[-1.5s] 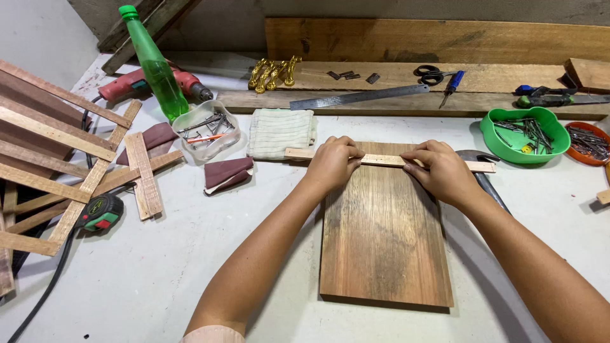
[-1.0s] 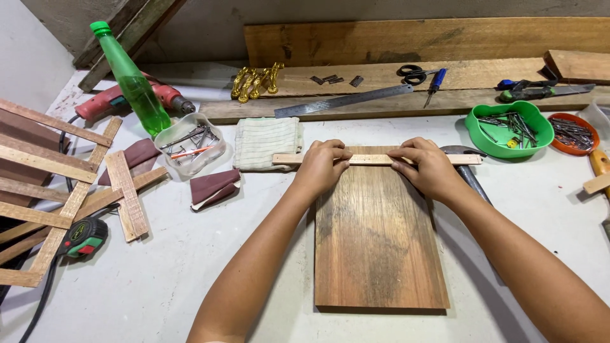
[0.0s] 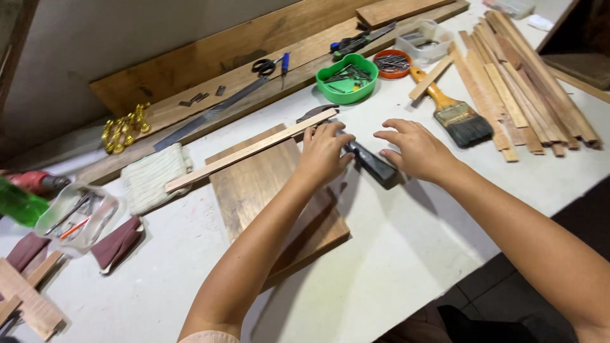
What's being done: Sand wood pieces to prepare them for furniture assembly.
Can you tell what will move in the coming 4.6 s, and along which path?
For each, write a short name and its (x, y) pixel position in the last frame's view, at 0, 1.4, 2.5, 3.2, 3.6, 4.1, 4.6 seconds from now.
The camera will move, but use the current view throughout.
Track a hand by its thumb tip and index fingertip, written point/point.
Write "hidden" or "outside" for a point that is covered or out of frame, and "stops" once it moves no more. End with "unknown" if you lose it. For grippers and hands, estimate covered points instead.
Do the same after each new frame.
bunch of thin wooden slats: (529, 84) (542, 68) (533, 72) (532, 76) (536, 72) (537, 68) (544, 67)
left hand: (351, 158)/(353, 140) (506, 111)/(506, 98) (484, 113)/(498, 83) (496, 108)/(524, 77) (497, 105)/(506, 99) (496, 104)/(508, 98) (499, 98)/(508, 75)
right hand: (381, 154)/(377, 136) (521, 98)/(527, 84) (505, 112)/(521, 104) (520, 102)/(519, 108) (514, 116)/(535, 108) (516, 113)/(538, 99) (539, 88)/(539, 91)

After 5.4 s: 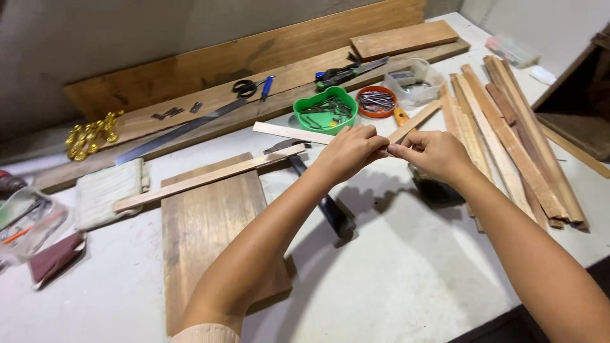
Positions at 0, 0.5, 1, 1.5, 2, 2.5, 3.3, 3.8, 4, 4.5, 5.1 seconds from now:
pale wooden strip with small holes: (213, 176) (213, 176) (213, 176) (214, 180) (119, 200) (62, 226) stops
pinkish-tan wooden strip: (328, 140) (214, 205) (200, 237) (215, 240) (215, 240) (215, 240) (215, 240) (215, 240) (206, 236) (201, 225) (197, 225)
folded maroon sandpaper: (57, 257) (57, 257) (57, 257) (57, 257) (57, 257) (57, 257) (84, 247) (213, 193) (231, 186) (229, 218) (229, 206)
left hand: (387, 157)/(385, 148) (249, 212)/(253, 195) (190, 246)/(194, 234) (165, 197)/(172, 185) (64, 230)/(67, 227) (7, 263)/(8, 258) (23, 232)/(21, 236) (186, 224)/(171, 195) (216, 244)/(214, 227) (202, 222)/(207, 210) (198, 221)/(199, 210)
right hand: (392, 151)/(404, 156) (263, 190)/(281, 198) (210, 237)/(211, 226) (219, 183)/(206, 174) (138, 196)/(112, 190) (75, 222)/(51, 219) (55, 241)/(49, 220) (184, 208)/(177, 165) (220, 202)/(211, 189) (218, 229)/(209, 210) (220, 222)/(211, 200)

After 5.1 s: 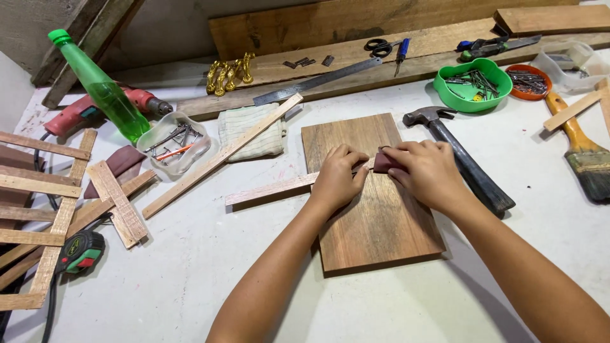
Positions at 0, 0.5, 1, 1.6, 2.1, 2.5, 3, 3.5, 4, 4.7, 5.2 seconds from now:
pinkish-tan wooden strip: (322, 176) (326, 174) (326, 174) (326, 174) (325, 173) (326, 171) (325, 171) (334, 167) (346, 167) (351, 163) (351, 162)
folded maroon sandpaper: (385, 161) (379, 158) (423, 150) (402, 158) (391, 153) (429, 145) (393, 154) (434, 133) (369, 162) (395, 140) (435, 136)
left hand: (366, 169)/(366, 159) (373, 169)/(363, 162) (370, 172)/(362, 171) (373, 171)/(365, 170) (372, 169)/(364, 167) (373, 168)/(364, 168) (373, 169)/(364, 167) (353, 179)/(351, 159) (356, 173)/(347, 162) (358, 171)/(351, 164) (358, 170)/(353, 163)
right hand: (391, 175)/(387, 150) (394, 175)/(377, 161) (437, 165)/(425, 152) (417, 168)/(402, 159) (407, 161)/(391, 153) (441, 156)/(429, 149) (408, 167)/(392, 158) (446, 145)/(433, 136) (386, 173)/(372, 160) (407, 149)/(398, 142) (444, 146)/(433, 139)

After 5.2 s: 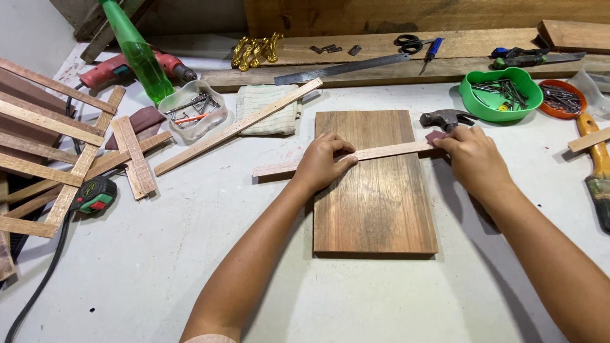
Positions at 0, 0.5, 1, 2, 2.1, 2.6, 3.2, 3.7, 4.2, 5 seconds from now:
pinkish-tan wooden strip: (355, 156) (386, 157) (384, 151) (396, 154) (395, 152) (400, 152) (400, 150) (408, 146) (405, 146) (411, 140)
folded maroon sandpaper: (437, 138) (422, 125) (355, 151) (415, 146) (435, 142) (393, 147) (396, 127) (344, 147) (396, 131) (416, 133)
left hand: (356, 161)/(352, 154) (389, 166)/(384, 148) (347, 161)/(345, 152) (359, 161)/(356, 153) (358, 160)/(356, 153) (361, 160)/(359, 153) (344, 160)/(341, 141) (331, 159)/(329, 150) (335, 159)/(332, 152) (342, 156)/(341, 148)
right hand: (445, 150)/(435, 142) (433, 138)/(426, 128) (372, 164)/(359, 155) (427, 162)/(416, 152) (451, 159)/(437, 148) (410, 161)/(393, 150) (408, 140)/(400, 130) (360, 162)/(345, 151) (413, 140)/(401, 133) (432, 141)/(419, 136)

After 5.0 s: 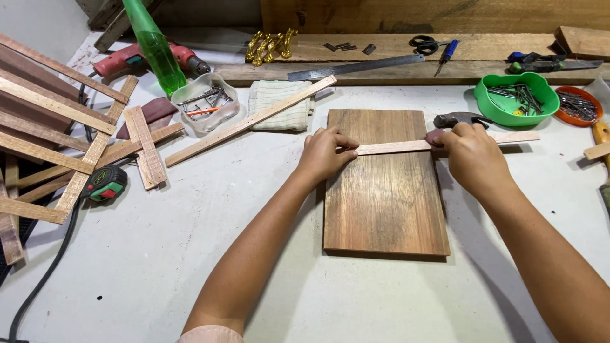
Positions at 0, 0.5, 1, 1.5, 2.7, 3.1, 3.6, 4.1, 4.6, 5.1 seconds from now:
pinkish-tan wooden strip: (429, 144) (443, 145) (438, 145) (431, 141) (432, 142) (433, 140) (435, 142) (445, 140) stops
folded maroon sandpaper: (435, 137) (353, 141) (408, 142) (348, 145) (351, 144) (384, 142) (387, 144) (395, 138) (446, 136) (417, 141)
left hand: (357, 156)/(356, 149) (346, 156)/(342, 148) (344, 160)/(340, 151) (341, 161)/(336, 149) (347, 158)/(343, 150) (348, 159)/(343, 151) (348, 160)/(344, 152) (389, 158)/(387, 147) (382, 151)/(380, 146) (379, 154)/(376, 149)
right hand: (451, 146)/(437, 140) (364, 154)/(358, 144) (420, 155)/(410, 148) (362, 158)/(350, 149) (361, 157)/(353, 144) (396, 152)/(388, 146) (399, 153)/(388, 148) (405, 147)/(398, 139) (459, 149)/(449, 141) (433, 153)/(421, 146)

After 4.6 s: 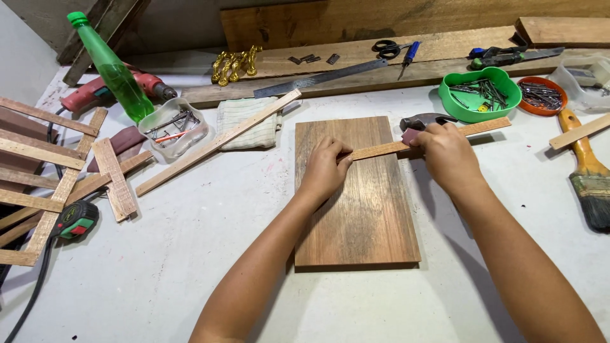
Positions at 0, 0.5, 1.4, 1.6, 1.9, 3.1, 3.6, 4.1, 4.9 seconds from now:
pinkish-tan wooden strip: (414, 143) (412, 146) (352, 163) (351, 162) (353, 161) (347, 160) (342, 162) (320, 163) (315, 166)
folded maroon sandpaper: (411, 137) (383, 146) (342, 162) (367, 161) (333, 162) (385, 157) (323, 162) (346, 162) (352, 163)
left hand: (351, 159)/(349, 155) (349, 163)/(345, 157) (324, 169)/(323, 159) (324, 168)/(324, 158) (326, 167)/(325, 158) (321, 167)/(321, 159) (317, 168)/(315, 159) (322, 177)/(321, 156) (329, 168)/(325, 160)
right hand: (424, 149)/(414, 142) (399, 156)/(387, 150) (363, 169)/(349, 163) (386, 173)/(370, 165) (353, 171)/(337, 165) (408, 168)/(392, 159) (344, 169)/(331, 163) (368, 171)/(352, 164) (375, 173)/(357, 167)

